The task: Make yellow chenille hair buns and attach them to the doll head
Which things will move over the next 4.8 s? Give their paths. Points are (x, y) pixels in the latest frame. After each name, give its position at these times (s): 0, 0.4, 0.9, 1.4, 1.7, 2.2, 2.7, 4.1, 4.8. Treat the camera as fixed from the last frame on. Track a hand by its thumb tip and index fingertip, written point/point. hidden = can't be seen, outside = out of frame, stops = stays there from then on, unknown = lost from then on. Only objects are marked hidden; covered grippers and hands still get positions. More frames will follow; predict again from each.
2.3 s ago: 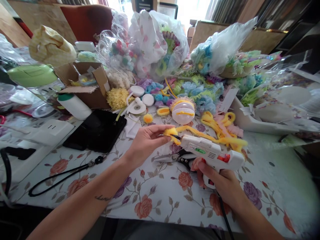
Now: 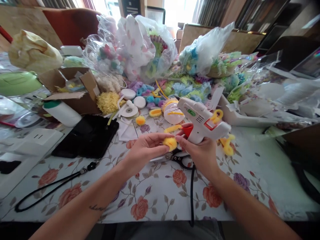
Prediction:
white hot glue gun: (202, 121) (202, 129) (201, 129) (197, 131) (195, 132) (199, 128) (198, 129) (196, 132) (198, 129)
coiled yellow chenille bun: (170, 143) (171, 147) (171, 147) (170, 146) (170, 146) (170, 145) (171, 144) (171, 145) (173, 149)
left hand: (171, 147)/(174, 137) (174, 149)/(178, 138) (173, 149)/(178, 140) (171, 150)/(173, 137) (171, 150)/(173, 137) (172, 148)/(173, 137) (173, 148)/(172, 139) (171, 147)/(172, 142) (172, 145)/(176, 144)
right hand: (178, 136)/(183, 129) (178, 142)/(183, 135) (177, 142)/(181, 136) (175, 144)/(179, 137) (174, 145)/(178, 138) (176, 141)/(181, 136) (176, 142)/(180, 137) (174, 144)/(177, 139) (177, 141)/(181, 135)

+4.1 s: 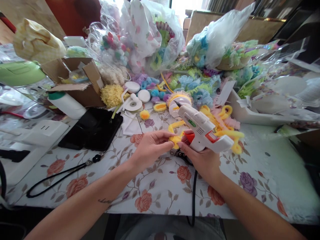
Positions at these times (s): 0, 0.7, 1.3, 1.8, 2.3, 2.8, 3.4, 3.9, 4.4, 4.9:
white hot glue gun: (203, 128) (207, 125) (209, 125) (206, 126) (203, 128) (205, 126) (205, 126) (203, 132) (190, 136) (190, 136)
coiled yellow chenille bun: (176, 141) (178, 145) (178, 146) (177, 140) (176, 142) (176, 141) (176, 140) (155, 120) stops
left hand: (177, 143)/(178, 138) (178, 140)/(182, 139) (177, 142)/(183, 136) (177, 139)/(178, 134) (179, 142)/(180, 136) (178, 141)/(181, 136) (177, 140)/(180, 134) (157, 119)/(155, 115) (155, 118)/(153, 112) (157, 119)/(156, 113)
right hand: (180, 140)/(183, 135) (183, 137)/(187, 131) (185, 136)/(188, 131) (182, 138)/(185, 133) (180, 140)/(182, 134) (181, 138)/(183, 134) (181, 138)/(184, 134) (186, 142)/(184, 142) (179, 146)/(180, 154) (179, 145)/(182, 156)

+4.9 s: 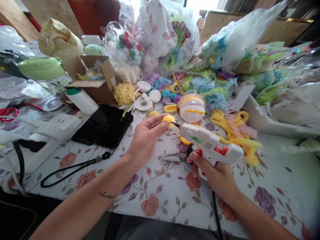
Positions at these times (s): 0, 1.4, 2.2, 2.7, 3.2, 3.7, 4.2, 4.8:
white hot glue gun: (209, 143) (208, 142) (203, 141) outside outside stops
coiled yellow chenille bun: (169, 121) (168, 120) (175, 122) (180, 124) (180, 131) (187, 144) (190, 143) (190, 145)
right hand: (191, 151)/(194, 162) (191, 150)/(194, 161) (196, 155)/(192, 154) outside outside (195, 141)/(191, 140) (195, 147)/(194, 145) (196, 147)/(196, 148)

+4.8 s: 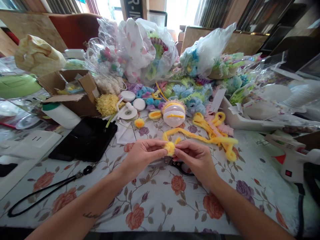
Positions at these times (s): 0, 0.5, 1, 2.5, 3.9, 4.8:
left hand: (170, 150)/(172, 145) (170, 151)/(173, 148) (170, 153)/(171, 149) (170, 153)/(168, 148) (168, 153)/(165, 154) (170, 154)/(172, 151)
right hand: (175, 151)/(175, 151) (174, 153)/(175, 154) (174, 153)/(174, 153) (172, 153)/(173, 154) (170, 158)/(169, 155) (171, 155)/(172, 153)

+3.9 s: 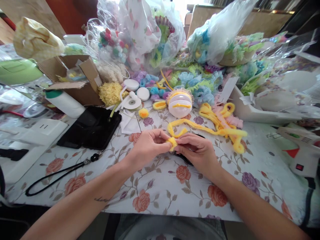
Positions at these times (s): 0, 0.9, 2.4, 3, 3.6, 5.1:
left hand: (174, 143)/(171, 144) (177, 144)/(178, 142) (174, 145)/(173, 144) (176, 142)/(177, 139) (176, 141)/(176, 137) (175, 144)/(175, 142)

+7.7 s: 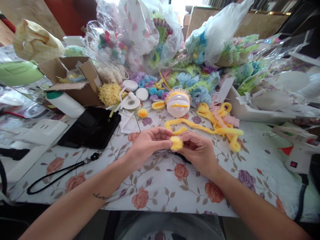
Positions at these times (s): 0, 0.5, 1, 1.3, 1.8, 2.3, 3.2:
left hand: (175, 143)/(173, 135) (177, 146)/(176, 140) (173, 137)/(173, 134) (176, 144)/(175, 139) (175, 144)/(177, 148) (177, 137)/(175, 137) (177, 145)/(173, 144)
right hand: (173, 148)/(177, 144) (175, 149)/(175, 149) (175, 145)/(180, 138) (174, 145)/(179, 141) (174, 147)/(177, 147) (175, 143)/(178, 138) (177, 146)/(179, 149)

